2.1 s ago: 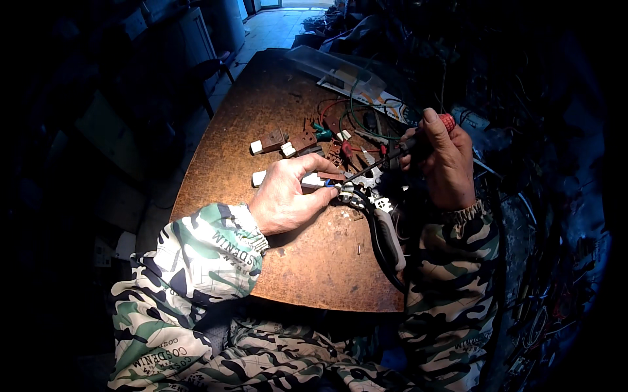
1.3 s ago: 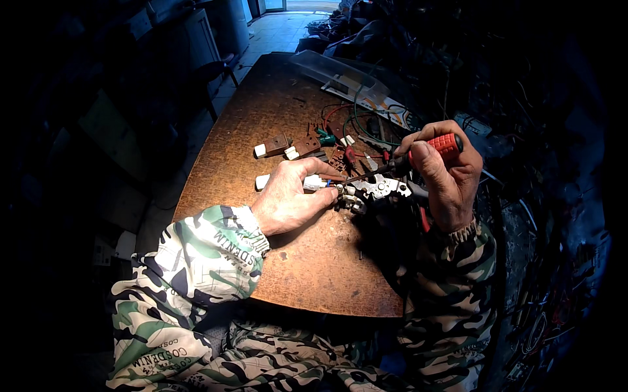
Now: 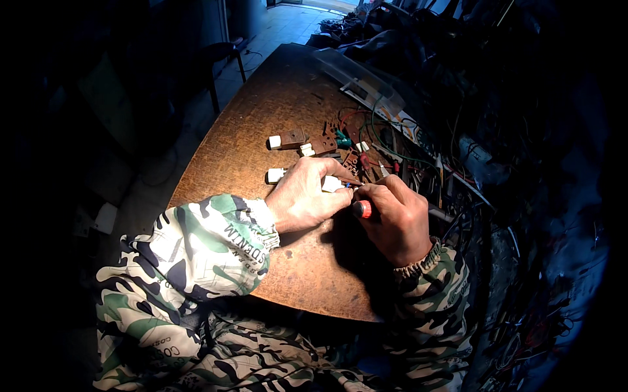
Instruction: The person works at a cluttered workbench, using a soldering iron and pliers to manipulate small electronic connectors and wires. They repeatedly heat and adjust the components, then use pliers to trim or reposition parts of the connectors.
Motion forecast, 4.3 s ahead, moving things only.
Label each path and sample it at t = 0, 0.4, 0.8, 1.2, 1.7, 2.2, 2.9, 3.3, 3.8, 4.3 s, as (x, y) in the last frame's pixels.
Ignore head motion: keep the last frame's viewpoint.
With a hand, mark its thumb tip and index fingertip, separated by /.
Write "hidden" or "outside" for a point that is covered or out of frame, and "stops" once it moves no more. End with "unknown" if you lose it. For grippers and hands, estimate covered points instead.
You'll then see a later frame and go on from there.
red-handled screwdriver: (363, 208) (364, 207) (357, 205) (355, 207) (355, 208) (354, 208) (363, 210) (354, 214) (337, 204) hidden
left hand: (347, 194)/(347, 182) (346, 196)/(348, 184) (350, 198)/(346, 185) (349, 201)/(344, 185) (348, 201)/(347, 184) (348, 201)/(347, 184) (346, 197)/(348, 182) (344, 198)/(351, 180) (335, 199)/(341, 180) (337, 198)/(337, 175)
right hand: (358, 204)/(366, 193) (360, 203)/(368, 197) (357, 202)/(365, 197) (353, 202)/(366, 201) (359, 204)/(367, 203) (361, 202)/(370, 206) (360, 207)/(370, 200) (362, 205)/(367, 203) (347, 204)/(358, 205) (334, 204)/(346, 200)

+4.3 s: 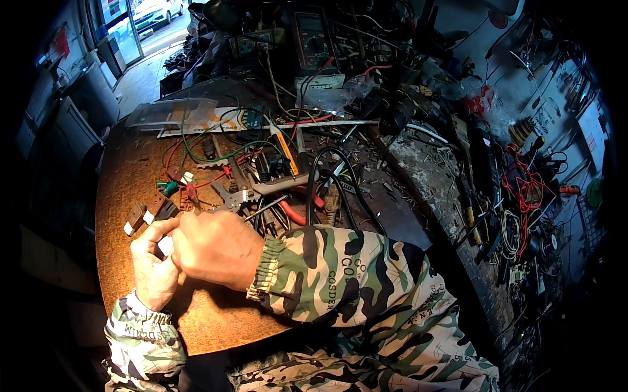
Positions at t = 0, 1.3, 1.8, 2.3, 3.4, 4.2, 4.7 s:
red-handled screwdriver: hidden (198, 223) (238, 154) (221, 168) (218, 183) (216, 179) (201, 204)
white, blue and brown switch connector: (167, 245) (170, 239) (189, 250) (189, 250) (172, 232) (170, 233) (166, 229)
left hand: (189, 242)/(183, 221) (194, 236)/(189, 223) (195, 250)/(187, 238) (197, 252)/(189, 243) (192, 233)/(186, 212) (191, 233)/(188, 213) (185, 228)/(183, 212)
right hand: (190, 249)/(196, 239) (179, 204)/(201, 181) (231, 103)/(251, 94) (223, 107)/(231, 92) (221, 149)/(239, 126) (220, 141)/(238, 123) (213, 190)/(232, 153)

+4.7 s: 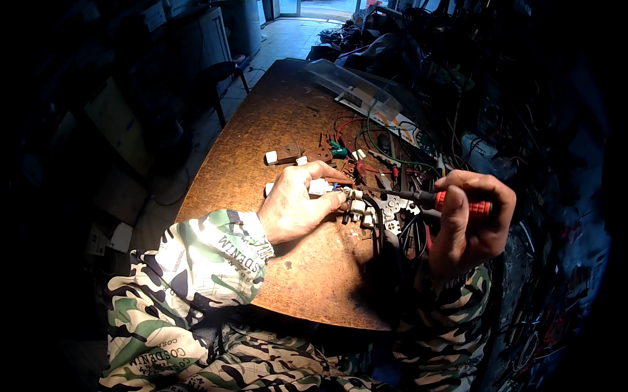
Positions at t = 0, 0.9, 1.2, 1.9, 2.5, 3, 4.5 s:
red-handled screwdriver: (422, 199) (384, 233) (380, 238) (376, 243) (375, 243) (419, 273) (383, 271)
white, blue and brown switch connector: (324, 186) (330, 189) (327, 189) (326, 190) (325, 190) (336, 200) (335, 206)
left hand: (340, 197)/(341, 182) (343, 200)/(341, 189) (342, 201)/(339, 188) (342, 200)/(339, 188) (342, 199)/(339, 188) (345, 204)/(336, 188) (346, 209)/(336, 196)
right hand: (444, 196)/(472, 182) (365, 267)/(410, 251) (375, 263)/(401, 252) (365, 269)/(390, 256) (372, 263)/(401, 252) (420, 292)/(445, 284) (376, 285)/(406, 283)

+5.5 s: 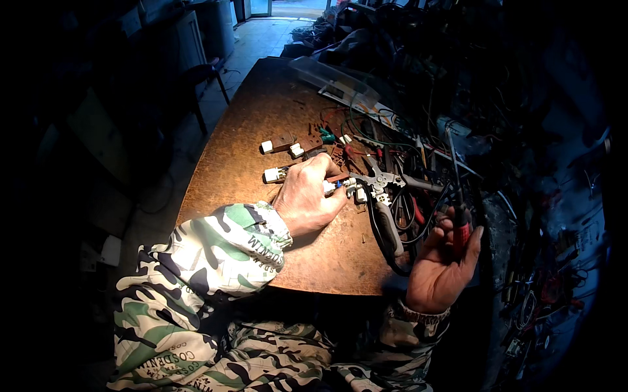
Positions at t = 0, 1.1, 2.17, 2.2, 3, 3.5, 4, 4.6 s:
red-handled screwdriver: (460, 208) (382, 179) (370, 178) (353, 182) (356, 172) (324, 197) (347, 169) (322, 185)
white, blue and brown switch connector: (332, 185) (346, 190) (338, 191) (334, 190) (322, 187) (317, 188) (311, 185) (299, 184)
black power cord: (374, 225) (428, 223) (432, 226) (436, 219) (444, 214) (449, 212) (441, 211) (437, 209)
left hand: (343, 188)/(333, 175) (348, 194)/(345, 179) (340, 190)/(341, 178) (338, 192)/(339, 180) (335, 188)/(329, 176) (331, 198)/(333, 181) (329, 186)/(323, 176) (315, 188)/(320, 175)
right hand: (479, 234)/(460, 216) (357, 189)/(356, 190) (351, 195)/(357, 194) (350, 196)/(357, 196) (346, 190)/(348, 194) (340, 201)/(352, 200) (344, 189)/(346, 194) (330, 194)/(343, 196)

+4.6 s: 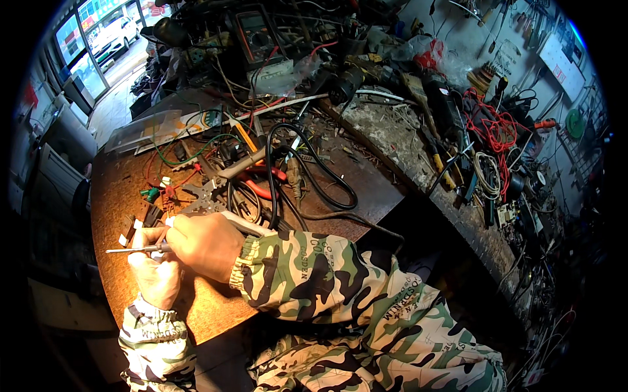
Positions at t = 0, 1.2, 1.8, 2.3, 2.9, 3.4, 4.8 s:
red-handled screwdriver: (160, 248) (171, 225) (165, 233) (166, 234) (162, 235) (167, 225) (145, 244)
white, blue and brown switch connector: (157, 255) (164, 251) (160, 256) (161, 257) (158, 258) (158, 243) (141, 259)
black power cord: (272, 176) (275, 176) (272, 176) (271, 176) (268, 177) (265, 179) (255, 182)
left hand: (171, 246)/(166, 233) (173, 241)/(166, 237) (176, 247)/(164, 238) (177, 247)/(165, 239) (175, 248)/(163, 240) (167, 241)/(158, 234) (149, 241)/(149, 235)
right hand: (174, 247)/(181, 242) (179, 240)/(188, 233) (176, 248)/(183, 236) (176, 247)/(185, 236) (171, 250)/(182, 237) (175, 238)/(184, 225) (165, 255)/(164, 239)

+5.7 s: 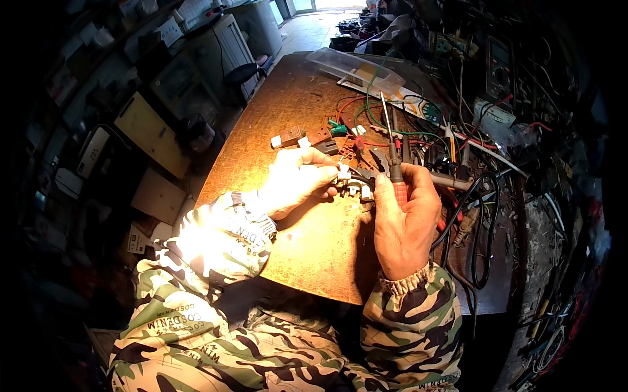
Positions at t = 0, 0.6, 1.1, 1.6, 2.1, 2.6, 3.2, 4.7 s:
red-handled screwdriver: (394, 165) (381, 168) (378, 170) (384, 172) (370, 174) (364, 176) (358, 177) (390, 168)
white, blue and brown switch connector: (324, 172) (333, 169) (338, 171) (339, 173) (348, 175) (345, 176) (344, 176) (348, 172)
left hand: (333, 168)/(332, 168) (347, 164)/(346, 164) (346, 158)/(349, 162) (348, 158)/(351, 162) (357, 166)/(359, 166) (349, 174)/(358, 162) (343, 171)/(356, 160) (361, 177)/(368, 170)
right hand: (380, 176)/(389, 173) (373, 185)/(388, 174) (373, 186)/(385, 174) (369, 187)/(379, 174) (362, 184)/(365, 176) (360, 191)/(362, 178) (354, 198)/(361, 177) (364, 180)/(369, 181)

